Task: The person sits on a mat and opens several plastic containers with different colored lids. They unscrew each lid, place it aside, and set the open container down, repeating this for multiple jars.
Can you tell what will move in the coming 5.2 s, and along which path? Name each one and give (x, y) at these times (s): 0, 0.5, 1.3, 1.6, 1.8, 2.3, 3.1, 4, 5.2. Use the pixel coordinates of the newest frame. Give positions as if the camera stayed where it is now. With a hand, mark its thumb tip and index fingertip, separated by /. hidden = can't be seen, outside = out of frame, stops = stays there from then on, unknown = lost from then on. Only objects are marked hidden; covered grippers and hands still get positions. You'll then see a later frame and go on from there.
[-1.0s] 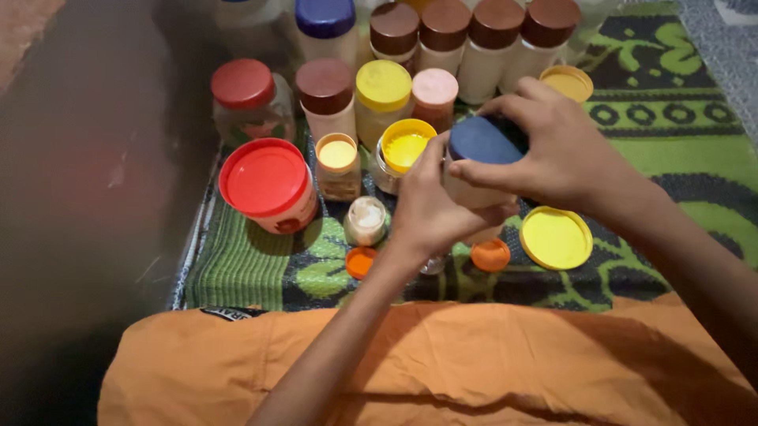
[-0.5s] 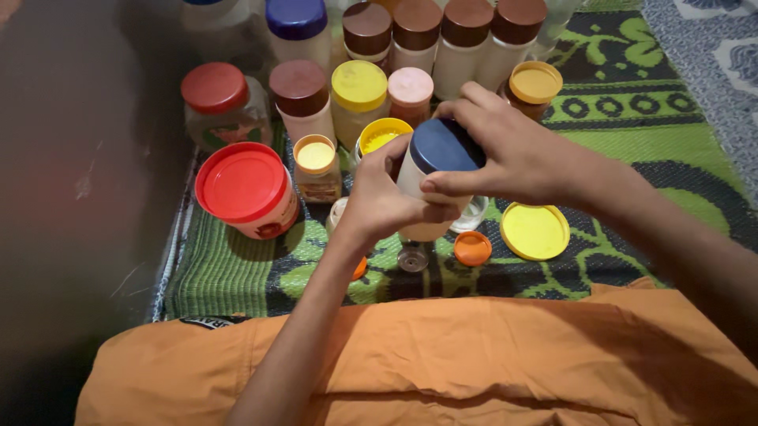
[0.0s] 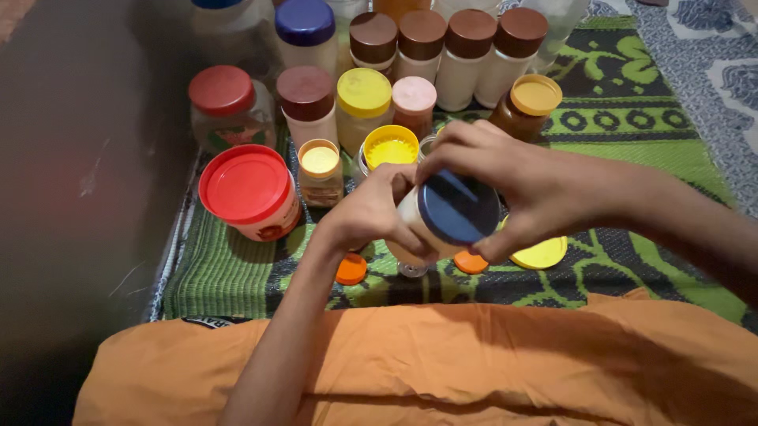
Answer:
translucent white plastic jar: (429, 222) (425, 238) (420, 221) (422, 218) (420, 230) (393, 294) (442, 176) (432, 173) (452, 184)
dark navy blue screw lid: (458, 207) (458, 212) (447, 203) (449, 207) (457, 218) (446, 262) (482, 164) (471, 145) (478, 153)
left hand: (425, 258)/(443, 200) (423, 270)/(458, 210) (432, 250)/(449, 187) (420, 255)/(448, 190) (419, 266)/(456, 203) (377, 275)/(447, 249) (463, 219)/(461, 138) (471, 213)/(431, 139) (485, 218)/(450, 139)
right hand: (477, 258)/(417, 180) (464, 196)/(442, 135) (431, 241)/(432, 170) (467, 257)/(411, 203) (500, 265)/(427, 238) (469, 316)/(438, 298) (449, 201)/(470, 115) (469, 203)/(494, 150) (471, 202)/(470, 106)

